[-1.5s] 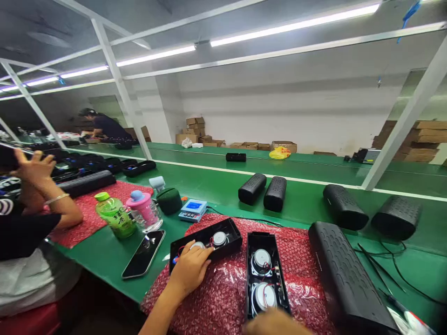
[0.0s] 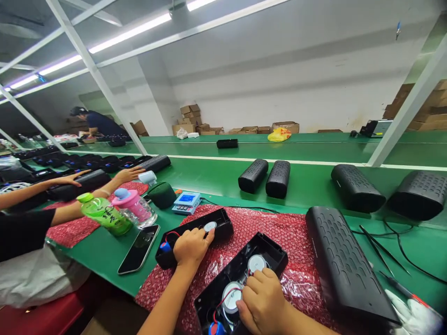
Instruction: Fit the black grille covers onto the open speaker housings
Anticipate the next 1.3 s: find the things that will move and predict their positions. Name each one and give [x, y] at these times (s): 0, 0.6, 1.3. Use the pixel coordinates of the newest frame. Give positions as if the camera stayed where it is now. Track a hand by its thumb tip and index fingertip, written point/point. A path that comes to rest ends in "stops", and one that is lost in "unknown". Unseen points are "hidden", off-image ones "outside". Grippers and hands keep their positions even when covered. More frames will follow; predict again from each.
left hand: [211, 228]/[202, 238] [214, 238]/[204, 247] [214, 239]/[204, 248]

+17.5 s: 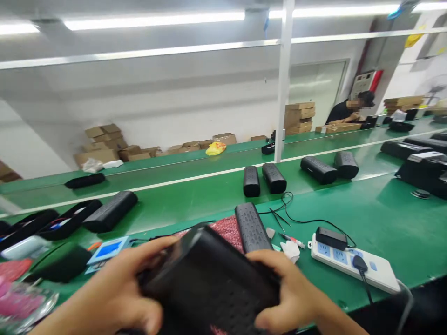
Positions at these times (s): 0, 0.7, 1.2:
black grille cover: [210, 284] [225, 278] [226, 257]
black grille cover: [210, 284] [229, 279] [231, 260]
black grille cover: [213, 284] [283, 220] [270, 218]
left hand: [166, 319]/[184, 240] [246, 250]/[244, 244] [232, 211]/[233, 210]
right hand: [258, 329]/[245, 258] [286, 217]/[288, 214] [233, 284]/[242, 248]

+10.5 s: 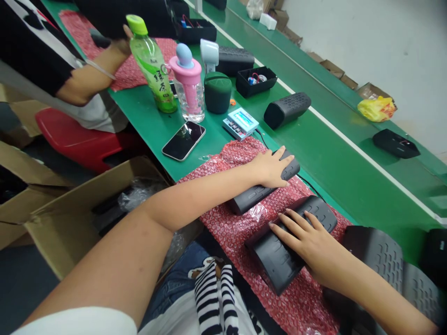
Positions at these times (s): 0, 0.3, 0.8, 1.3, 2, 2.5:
black grille cover: [264, 183] [264, 183] [264, 183] [264, 183] [260, 181] [254, 190]
black grille cover: [292, 244] [292, 244] [292, 243] [293, 242] [288, 234] [305, 253]
left hand: [288, 186]/[292, 156] [288, 186]/[292, 156] [288, 186]/[292, 156] [288, 185]/[292, 156] [285, 191]/[289, 154] [268, 194]/[268, 161]
right hand: [311, 255]/[270, 227] [313, 258]/[271, 225] [302, 267]/[276, 220] [275, 218]/[282, 190] [297, 241]/[291, 230] [306, 252]/[316, 237]

